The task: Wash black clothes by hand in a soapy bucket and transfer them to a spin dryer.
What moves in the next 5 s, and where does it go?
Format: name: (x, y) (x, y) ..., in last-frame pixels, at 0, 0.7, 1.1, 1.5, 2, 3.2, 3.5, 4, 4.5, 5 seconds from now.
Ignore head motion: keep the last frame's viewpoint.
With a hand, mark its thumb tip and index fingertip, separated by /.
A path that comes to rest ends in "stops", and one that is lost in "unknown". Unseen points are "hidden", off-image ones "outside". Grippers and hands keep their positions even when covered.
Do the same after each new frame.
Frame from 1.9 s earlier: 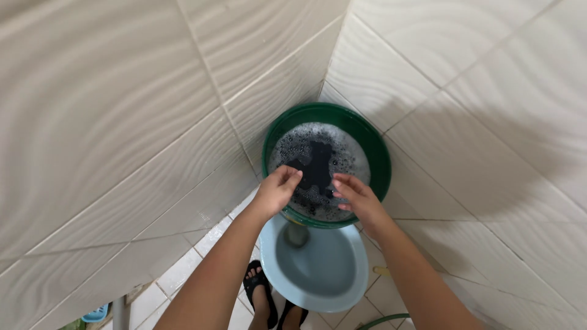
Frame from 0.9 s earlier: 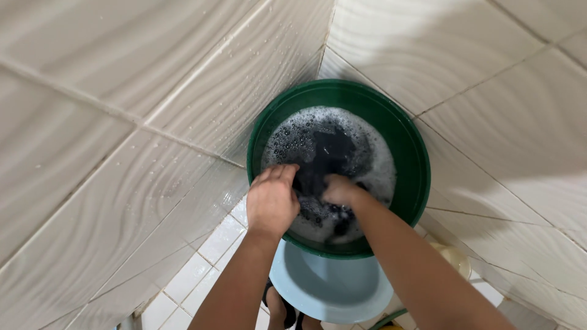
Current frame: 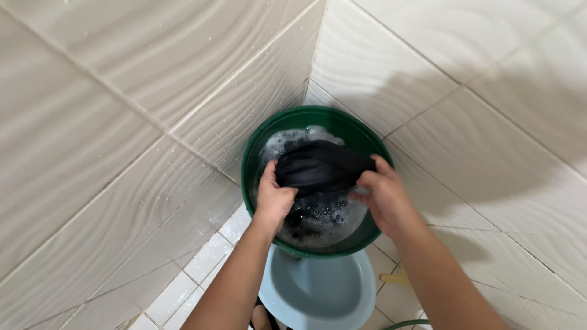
small black garment: (321, 167) (311, 178) (320, 183) (322, 185) (244, 210) outside outside outside stops
left hand: (300, 187)/(290, 159) (291, 177)/(298, 163) (302, 171)/(312, 176) (303, 186)/(308, 182) (160, 310)/(176, 239) unknown
right hand: (358, 177)/(356, 161) (322, 159)/(315, 159) (312, 174)/(319, 177) (324, 170)/(327, 173) (282, 244)/(261, 230) unknown

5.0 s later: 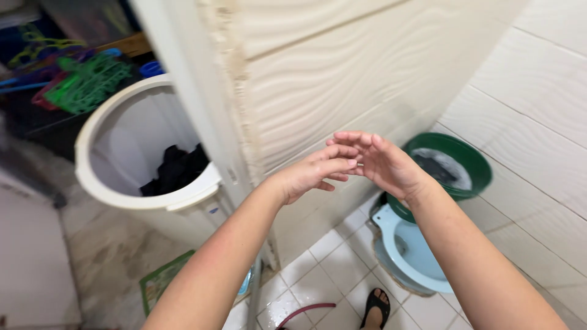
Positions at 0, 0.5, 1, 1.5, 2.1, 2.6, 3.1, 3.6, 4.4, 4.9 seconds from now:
black shorts with beige patch: (435, 169) (435, 169) (435, 169) (435, 169) (427, 176) (464, 150) (439, 163) (444, 155) (461, 150) (455, 151)
left hand: (353, 163)/(357, 154) (447, 137)/(431, 133) (462, 145)/(446, 149) (428, 151)/(425, 155) (434, 174)/(426, 156) (435, 172)/(427, 162) (434, 167)/(429, 153) (421, 142)/(427, 152) (462, 137)/(459, 125) (446, 129)/(455, 137)
right hand: (376, 136)/(338, 136) (493, 125)/(456, 129) (513, 137)/(493, 142) (437, 176)/(431, 178) (437, 177)/(429, 174) (507, 135)/(500, 130) (457, 155)/(432, 165) (469, 145)/(452, 147) (481, 146)/(454, 157) (467, 145)/(449, 148)

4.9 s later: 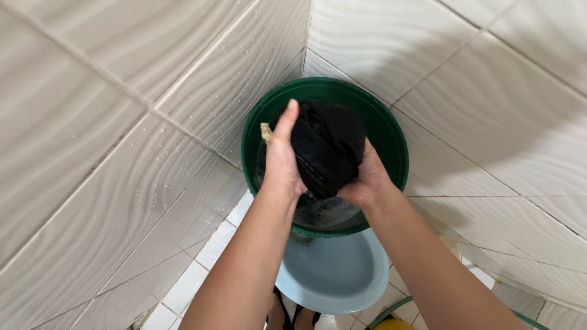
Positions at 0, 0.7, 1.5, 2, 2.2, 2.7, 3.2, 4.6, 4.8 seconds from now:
black shorts with beige patch: (325, 147) (320, 166) outside hidden hidden hidden hidden hidden hidden
left hand: (292, 102)/(323, 109) (295, 124)/(326, 141) outside/(69, 282) unknown
right hand: (352, 124)/(320, 129) (344, 150)/(334, 139) (159, 275)/(135, 292) unknown

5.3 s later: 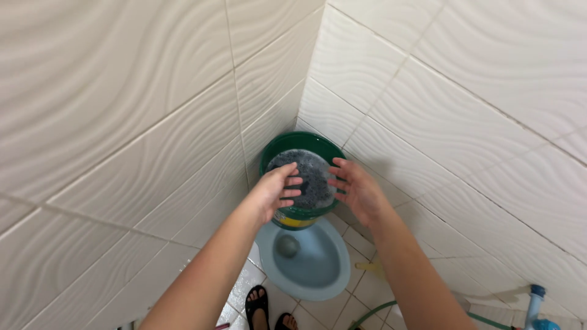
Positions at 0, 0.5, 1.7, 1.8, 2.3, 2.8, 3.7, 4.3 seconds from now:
left hand: (293, 164)/(299, 172) (281, 167)/(284, 174) (281, 193)/(274, 176) (281, 193)/(273, 176) (279, 199)/(272, 180) (280, 197)/(271, 180) (302, 206)/(284, 193) (345, 159)/(345, 159)
right hand: (344, 164)/(333, 162) (329, 172)/(326, 172) (292, 199)/(293, 198) (290, 198)/(291, 198) (281, 198)/(278, 188) (264, 193)/(262, 192) (308, 181)/(317, 183) (326, 142)/(317, 143)

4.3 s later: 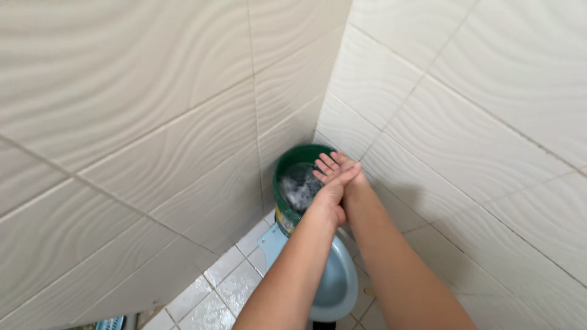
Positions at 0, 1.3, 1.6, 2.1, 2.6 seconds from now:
left hand: (354, 165)/(355, 167) (319, 118)/(316, 115) (301, 174)/(287, 162) (229, 255)/(191, 242) outside
right hand: (340, 152)/(332, 153) (356, 126)/(359, 128) (326, 159)/(323, 150) (219, 196)/(221, 192) outside

